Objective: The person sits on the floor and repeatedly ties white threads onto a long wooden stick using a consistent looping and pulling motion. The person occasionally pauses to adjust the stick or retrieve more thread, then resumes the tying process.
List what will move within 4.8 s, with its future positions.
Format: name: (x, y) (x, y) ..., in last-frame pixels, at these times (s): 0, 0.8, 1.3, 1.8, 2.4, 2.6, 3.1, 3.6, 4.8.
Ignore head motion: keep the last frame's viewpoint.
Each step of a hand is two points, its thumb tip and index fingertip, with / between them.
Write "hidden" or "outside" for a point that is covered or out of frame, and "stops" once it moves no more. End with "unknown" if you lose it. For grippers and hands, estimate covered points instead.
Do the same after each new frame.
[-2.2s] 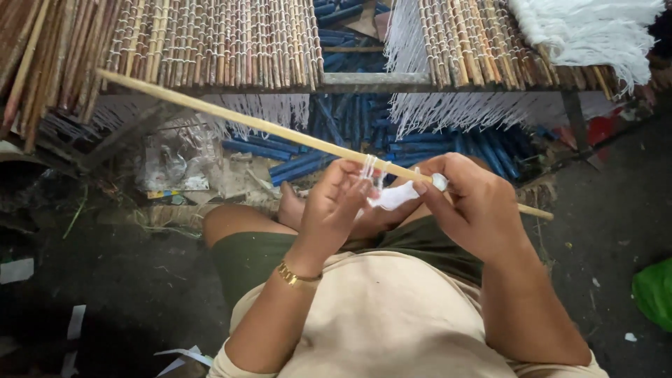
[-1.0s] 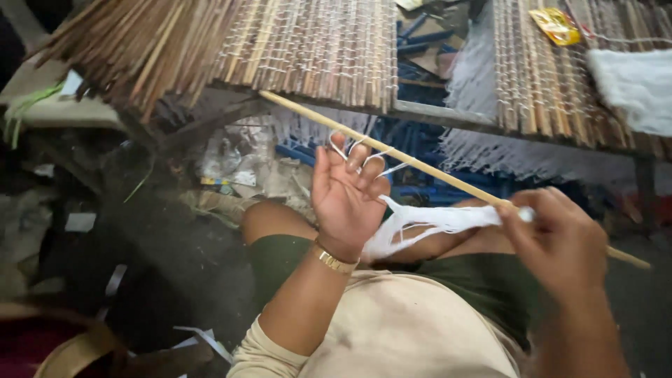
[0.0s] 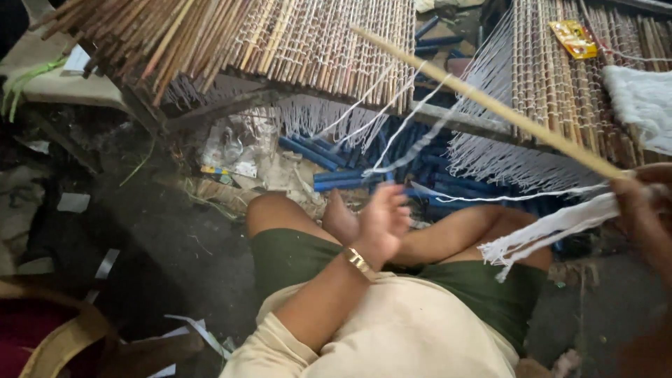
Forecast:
long wooden stick: (514, 118) (394, 142) (403, 147) (386, 141) (388, 128) (380, 124) (372, 126) (398, 145) (389, 136)
small bundle of white threads: (567, 220) (485, 230) (484, 223) (475, 230) (476, 232) (483, 227) (481, 230) stops
left hand: (394, 184)/(400, 187) (485, 214)/(492, 215) (476, 211)/(473, 205) (452, 198)/(459, 196) (466, 199)/(473, 203) (476, 205)/(482, 213) (473, 196)/(464, 206) (450, 195)/(451, 195) (420, 167)/(431, 187)
right hand: (608, 185)/(616, 182) (514, 211)/(519, 204) (520, 214)/(514, 203) (499, 210)/(512, 219) (508, 209)/(513, 215) (512, 207)/(508, 218) (506, 209)/(507, 219) (518, 214)/(520, 219) (513, 213)/(515, 219)

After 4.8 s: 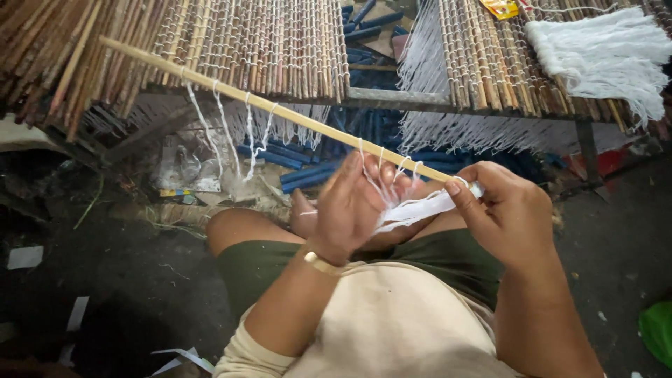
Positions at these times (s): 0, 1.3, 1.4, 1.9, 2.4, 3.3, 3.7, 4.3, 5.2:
long wooden stick: (323, 129) (400, 113) (399, 140) (312, 131) (277, 116) (270, 112) (286, 112) (257, 96) (379, 52)
small bundle of white threads: (425, 208) (466, 191) (450, 198) (447, 200) (431, 201) (442, 200) (422, 202) (431, 199) (460, 179)
left hand: (357, 156)/(370, 173) (418, 198)/(437, 176) (425, 173)/(438, 163) (436, 196)/(440, 195) (432, 190)/(426, 189) (431, 196)/(424, 190) (392, 179)/(396, 175) (371, 161)/(383, 186) (324, 183)/(335, 194)
right hand: (454, 183)/(459, 188) (500, 157)/(503, 149) (484, 177)/(480, 169) (467, 183)/(459, 178) (463, 185)/(455, 181) (459, 188)/(457, 186) (469, 180)/(461, 178) (447, 181)/(439, 181) (528, 122)/(522, 112)

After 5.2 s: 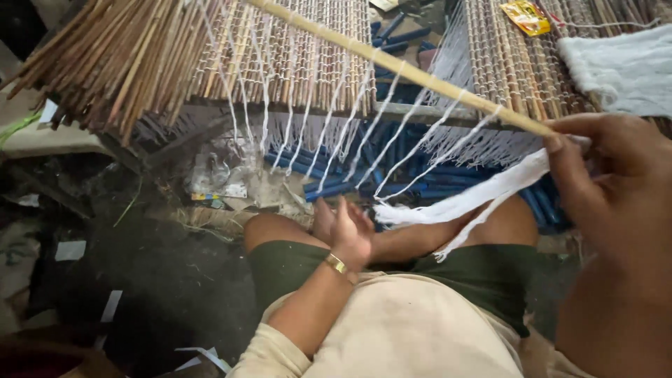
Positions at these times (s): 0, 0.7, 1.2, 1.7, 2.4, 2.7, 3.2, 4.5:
long wooden stick: (404, 69) (308, 114) (300, 110) (299, 112) (293, 114) (271, 135) (259, 138) (260, 99)
small bundle of white threads: (483, 193) (517, 196) (508, 202) (511, 206) (516, 210) (486, 215) (503, 240) (503, 240)
left hand: (346, 193)/(357, 204) (455, 202)/(457, 181) (475, 219)/(465, 207) (444, 193)/(453, 200) (444, 191)/(449, 186) (389, 171)/(406, 168) (363, 168)/(376, 167) (405, 180)/(421, 191)
right hand: (553, 138)/(547, 127) (504, 192)/(485, 181) (493, 196)/(478, 185) (505, 195)/(483, 188) (487, 195)/(470, 184) (508, 215)/(502, 203) (553, 250)/(561, 238) (484, 193)/(461, 175)

